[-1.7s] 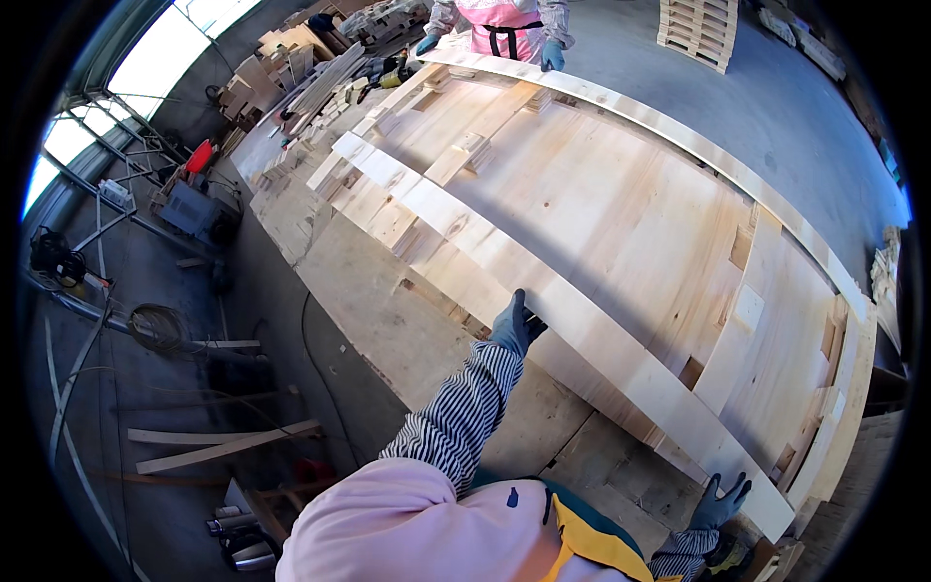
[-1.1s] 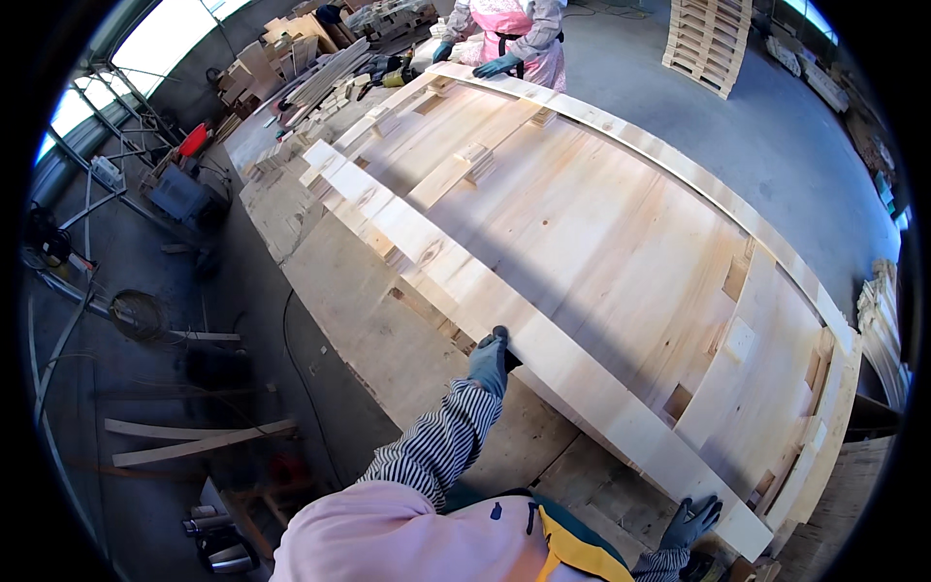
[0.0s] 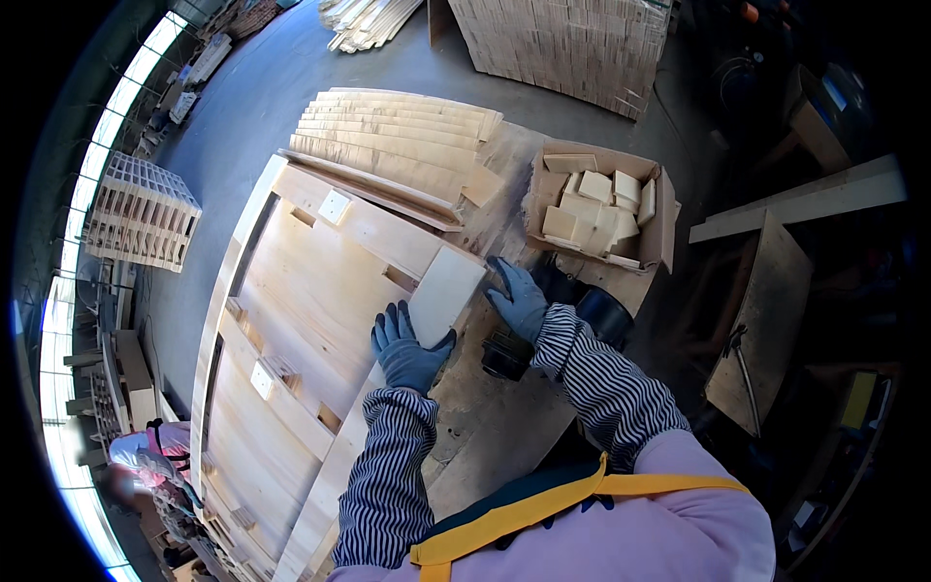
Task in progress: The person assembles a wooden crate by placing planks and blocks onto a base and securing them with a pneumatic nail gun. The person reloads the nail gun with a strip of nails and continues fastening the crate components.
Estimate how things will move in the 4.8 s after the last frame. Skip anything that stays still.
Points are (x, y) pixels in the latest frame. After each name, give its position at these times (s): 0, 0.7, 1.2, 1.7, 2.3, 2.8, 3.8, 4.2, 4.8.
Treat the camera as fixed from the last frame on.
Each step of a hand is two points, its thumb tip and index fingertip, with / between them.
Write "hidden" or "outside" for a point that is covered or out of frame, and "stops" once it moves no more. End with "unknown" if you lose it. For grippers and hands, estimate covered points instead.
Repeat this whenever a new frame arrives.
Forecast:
yellow and black pneumatic nail gun: (564, 303) (564, 303) (564, 303) (564, 303) (564, 303) (560, 310) (499, 247) (540, 290) (501, 442)
left hand: (451, 337)/(401, 304) (452, 331)/(406, 289) (467, 307)/(418, 271) (466, 311)/(418, 273) (475, 302)/(425, 270) (463, 321)/(417, 293) (463, 322)/(421, 295) (461, 326)/(411, 298) outside
right hand: (488, 293)/(498, 259) (475, 280)/(481, 261) (477, 281)/(481, 260) (476, 283)/(480, 263) (559, 391)/(564, 347) (591, 354)/(584, 311) (538, 305)/(534, 298) (573, 336)/(566, 334) (531, 485)/(528, 466)

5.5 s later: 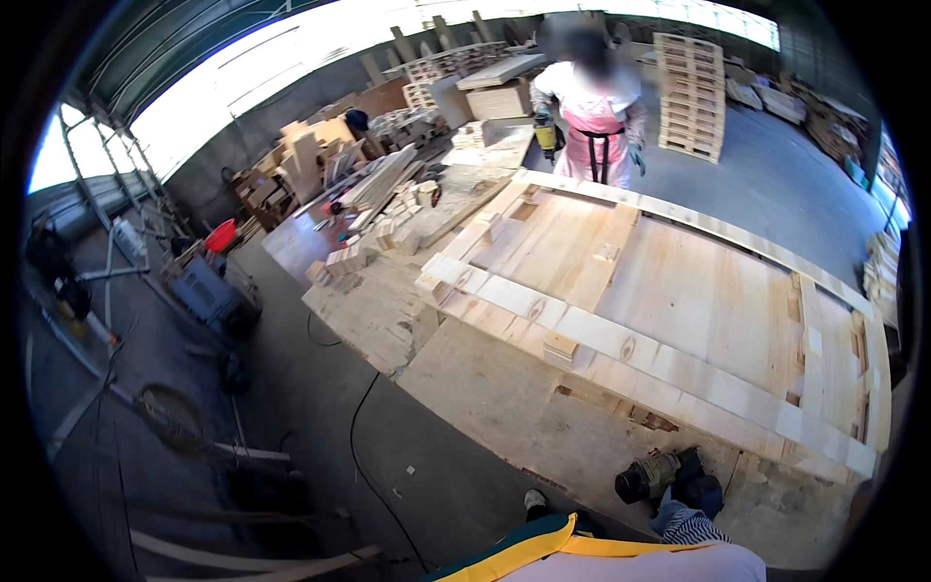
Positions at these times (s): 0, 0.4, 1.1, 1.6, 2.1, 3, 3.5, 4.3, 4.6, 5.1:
long wooden plank: (626, 346) (626, 346) (626, 346) (618, 361) (584, 348) (542, 315) (509, 289) (452, 256) stops
yellow and black pneumatic nail gun: (669, 477) (627, 459) (518, 399) (493, 405) (493, 405) (493, 405) (503, 393) (435, 261) (431, 262) (440, 290)
left hand: (443, 550)/(439, 550) (416, 446)/(412, 446) (417, 298)/(420, 299) (444, 282)/(447, 290) (432, 290)/(439, 301) (449, 289)/(455, 291) (449, 288)/(458, 293) stops
right hand: (645, 508)/(663, 475) (593, 486)/(624, 462) (480, 412)/(509, 397) (456, 300)/(472, 267) (445, 306)/(466, 279) (461, 406)/(491, 392) (480, 404)/(507, 400) (423, 269)/(428, 273) (421, 270)/(426, 275) (441, 286)/(443, 303)

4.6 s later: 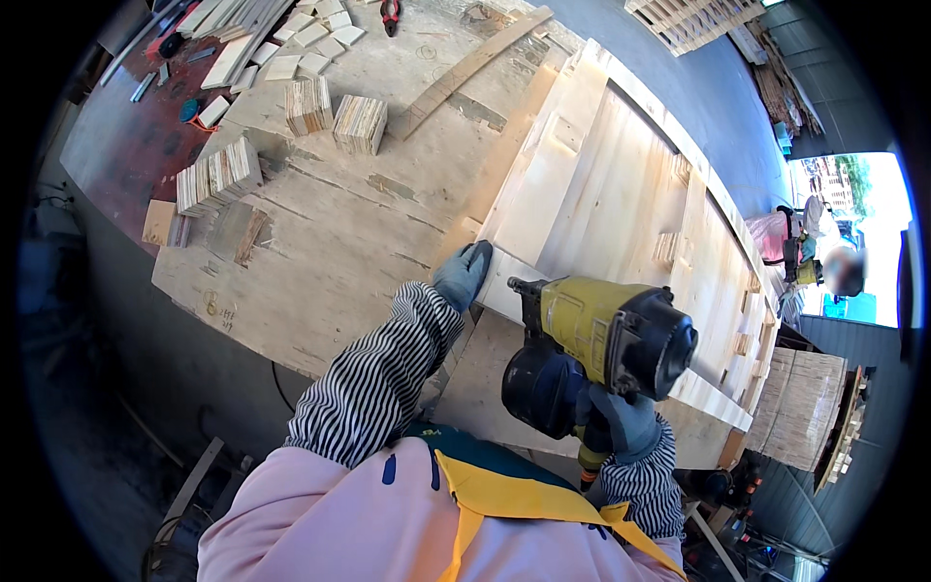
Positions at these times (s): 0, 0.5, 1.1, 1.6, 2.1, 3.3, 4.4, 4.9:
yellow and black pneumatic nail gun: (586, 343) (580, 378) (484, 389) (355, 276) (352, 269) (344, 271) stops
coil of nails: outside outside outside outside outside outside (238, 108) (178, 275)
left hand: (483, 250)/(479, 246) (478, 249)/(476, 244) (337, 357)/(337, 344) (224, 422)/(228, 421) (182, 369)/(189, 370) (226, 84)/(226, 69) (233, 85)/(233, 67) (232, 224)/(246, 207)
right hand: (591, 389)/(585, 382) (612, 404)/(583, 398) (505, 411)/(495, 413) (378, 291)/(382, 292) (373, 318)/(386, 308) outside (236, 115)/(269, 98) (190, 284)/(200, 259)

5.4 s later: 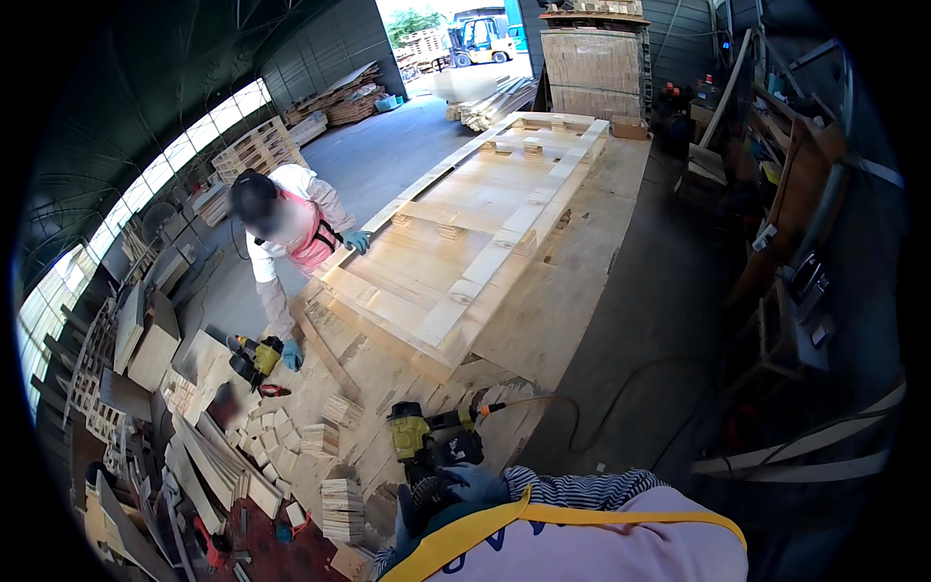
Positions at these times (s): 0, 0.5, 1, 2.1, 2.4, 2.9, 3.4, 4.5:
coil of nails: (432, 498) (431, 521) (428, 532) (419, 540) (410, 541) (386, 569) (365, 581) (381, 531)
thin yellow rubber band: hidden hidden hidden (412, 539) (428, 535) (409, 487) hidden hidden
left hand: (434, 503)/(428, 485) (426, 532)/(415, 512) (426, 546)/(409, 524) (440, 557)/(391, 532) (381, 545)/(394, 528) (359, 575)/(371, 556) outside/(356, 567) (346, 529)/(367, 509)
right hand: (444, 489)/(436, 470) (452, 512)/(442, 502) (445, 521)/(435, 509) (448, 540)/(437, 525) (443, 527)/(436, 515) (388, 472)/(389, 465) (305, 447)/(306, 442) (399, 530)/(385, 510)

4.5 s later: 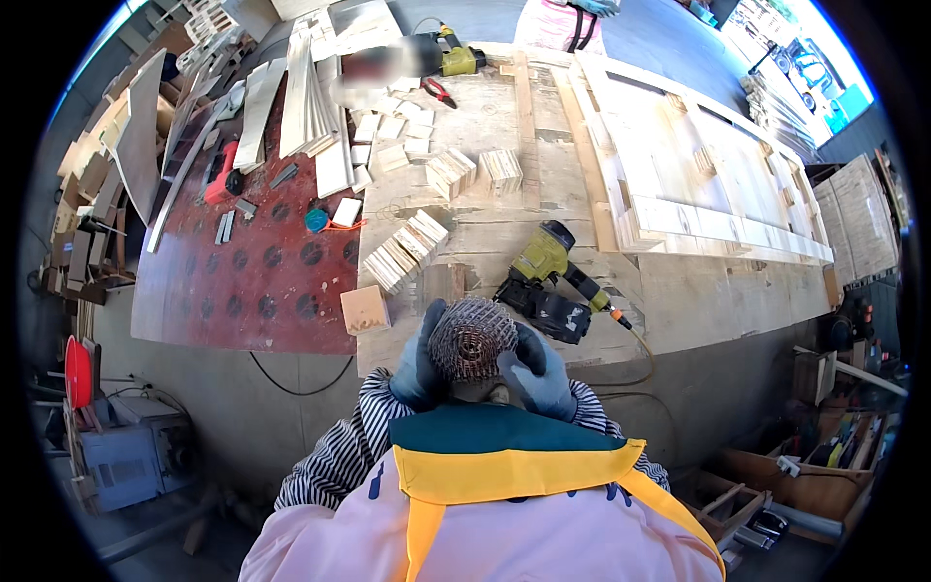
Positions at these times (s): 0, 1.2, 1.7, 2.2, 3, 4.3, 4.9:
yellow and black pneumatic nail gun: (545, 282) (545, 282) (539, 289) (536, 293) (526, 295) (531, 286) (532, 289)
coil of nails: (473, 339) (490, 344) (420, 299) (430, 294) stops
left hand: (437, 303)/(483, 304) (485, 331)/(484, 331) (455, 312)/(436, 285) (519, 292)/(478, 303) (505, 300)/(496, 324) (510, 292)/(498, 302) (504, 314)/(487, 314)
right hand: (502, 361)/(499, 323) (501, 376)/(508, 331) (564, 290)/(575, 265) (560, 301)/(571, 274) stops

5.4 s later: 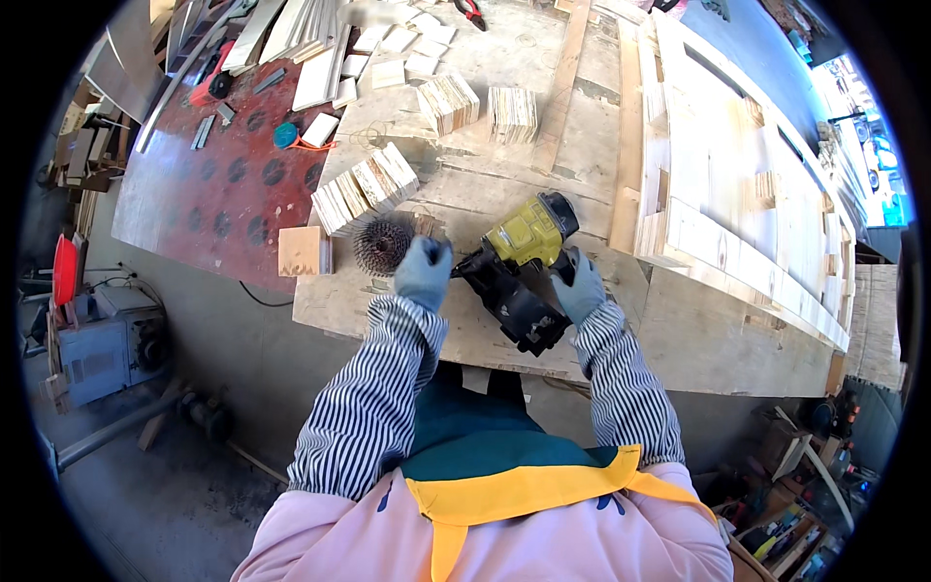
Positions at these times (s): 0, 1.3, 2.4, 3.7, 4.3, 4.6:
coil of nails: (381, 244) (381, 244) (381, 244) (385, 245) (567, 411) (599, 421)
left hand: (455, 251)/(444, 254) (522, 283)/(484, 280) (605, 318)/(595, 289) (402, 274)/(386, 249) (518, 429)/(540, 364) (587, 428)/(587, 379)
right hand: (557, 279)/(580, 254) (562, 309)/(580, 282) (570, 422)/(577, 402) (504, 398)/(504, 382) (580, 422)/(628, 346) (605, 418)/(633, 363)

